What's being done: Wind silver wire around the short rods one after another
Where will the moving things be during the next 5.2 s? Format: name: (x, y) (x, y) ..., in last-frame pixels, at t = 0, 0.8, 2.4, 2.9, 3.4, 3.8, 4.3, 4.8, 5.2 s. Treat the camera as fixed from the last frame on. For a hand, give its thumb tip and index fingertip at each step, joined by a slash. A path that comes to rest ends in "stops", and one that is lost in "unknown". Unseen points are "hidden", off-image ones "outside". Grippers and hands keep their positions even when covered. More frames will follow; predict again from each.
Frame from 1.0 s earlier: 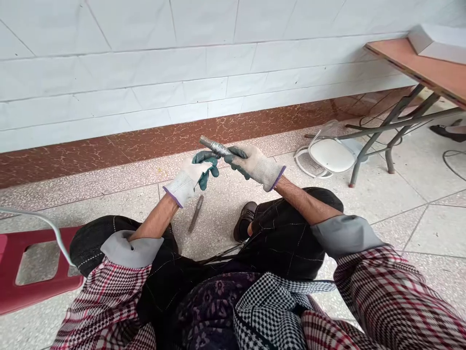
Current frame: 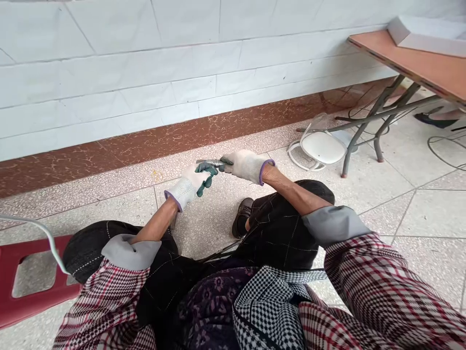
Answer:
short metal rod with silver wire coil: (220, 164) (216, 160) hidden (216, 149) (223, 136) (229, 135) (224, 169) (227, 160) (217, 142)
left hand: (213, 174)/(216, 174) (213, 163)/(207, 164) (215, 158)/(209, 162) (211, 154)/(203, 155) (213, 165)/(218, 163) (208, 167)/(214, 166) (215, 173)/(215, 170) (212, 160)/(211, 153) (207, 156)/(210, 154)

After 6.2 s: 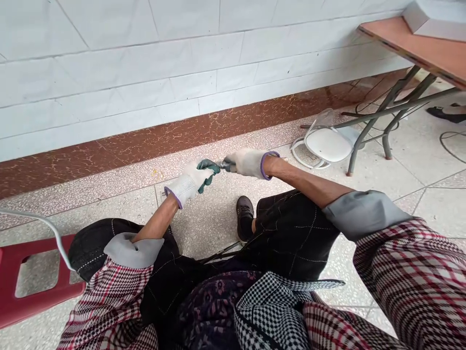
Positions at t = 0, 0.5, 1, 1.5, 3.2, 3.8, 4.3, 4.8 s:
short metal rod with silver wire coil: (225, 165) (232, 162) (228, 160) (216, 154) hidden (213, 157) (217, 153) (211, 157)
left hand: (215, 174)/(217, 170) (212, 166)/(214, 156) (211, 166)/(211, 154) (207, 155)/(199, 161) (218, 182)/(219, 179) (218, 166)/(214, 172) unknown
right hand: (219, 160)/(220, 159) (222, 162)/(229, 171) (215, 155)/(218, 164) (218, 166)/(214, 158) unknown

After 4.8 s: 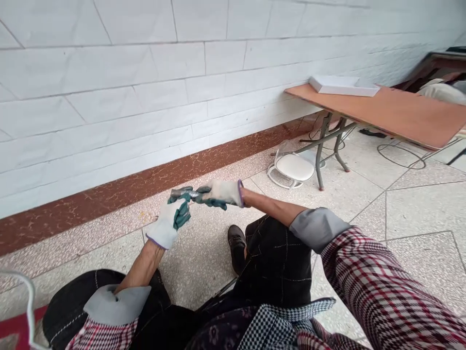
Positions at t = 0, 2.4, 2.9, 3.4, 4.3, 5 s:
short metal rod with silver wire coil: (194, 194) (208, 189) (206, 205) (209, 196) (201, 197) (203, 205)
left hand: (190, 200)/(182, 200) (203, 209)/(205, 207) (198, 207)/(198, 207) (200, 208)/(201, 206) (190, 204)/(188, 201) (199, 205)/(197, 208)
right hand: (197, 205)/(199, 204) (203, 196)/(205, 195) (203, 211)/(204, 209) (207, 200)/(210, 198) (191, 200)/(202, 205) (203, 213)/(206, 217)

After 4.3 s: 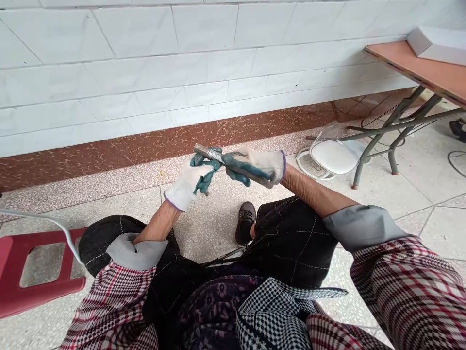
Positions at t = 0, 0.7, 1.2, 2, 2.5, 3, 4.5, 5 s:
short metal rod with silver wire coil: (229, 163) (234, 172) (233, 157) (235, 172) (224, 152) (236, 164) (233, 165) (229, 162)
left hand: (217, 169)/(214, 165) (222, 173)/(220, 175) (224, 179)/(224, 177) (223, 181)/(223, 174) (220, 166)/(219, 166) unknown
right hand: (219, 165)/(228, 172) (236, 180)/(233, 185) (228, 163)/(235, 164) (227, 173)/(236, 180) (226, 159)/(233, 161) (228, 165)/(236, 172) (232, 166)/(231, 177) (228, 170)/(232, 172)

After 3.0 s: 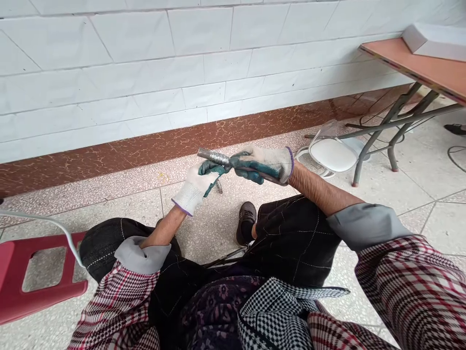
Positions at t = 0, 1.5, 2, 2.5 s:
right hand: (227, 166)/(235, 172) (231, 166)/(230, 177) (227, 170)/(231, 172) (230, 172)/(232, 184)

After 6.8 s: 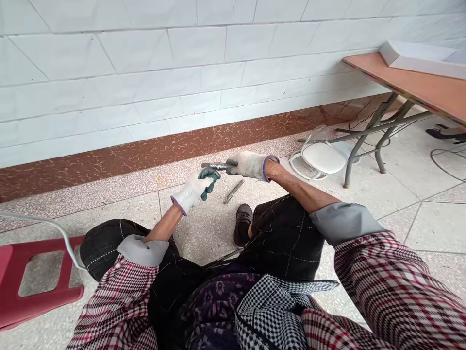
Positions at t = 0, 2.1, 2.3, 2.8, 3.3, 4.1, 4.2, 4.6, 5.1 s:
short metal rod with silver wire coil: (225, 166) (230, 172) (230, 154) (225, 169) (219, 159) (215, 157) (215, 156) (214, 157) (229, 140)
left hand: (216, 177)/(218, 177) (216, 184)/(218, 181) (219, 177)/(221, 175) (214, 178)/(217, 173) (208, 158)/(213, 155) (208, 157)/(206, 159) (208, 156)/(205, 159) (207, 158)/(205, 159) (216, 176)/(220, 173)
right hand: (222, 170)/(220, 165) (227, 177)/(227, 175) (233, 161)/(235, 161) (219, 174)/(225, 178) (223, 166)/(223, 162) (219, 166)/(220, 162) (218, 165)/(222, 165) (218, 165)/(217, 162) (230, 145)/(231, 145)

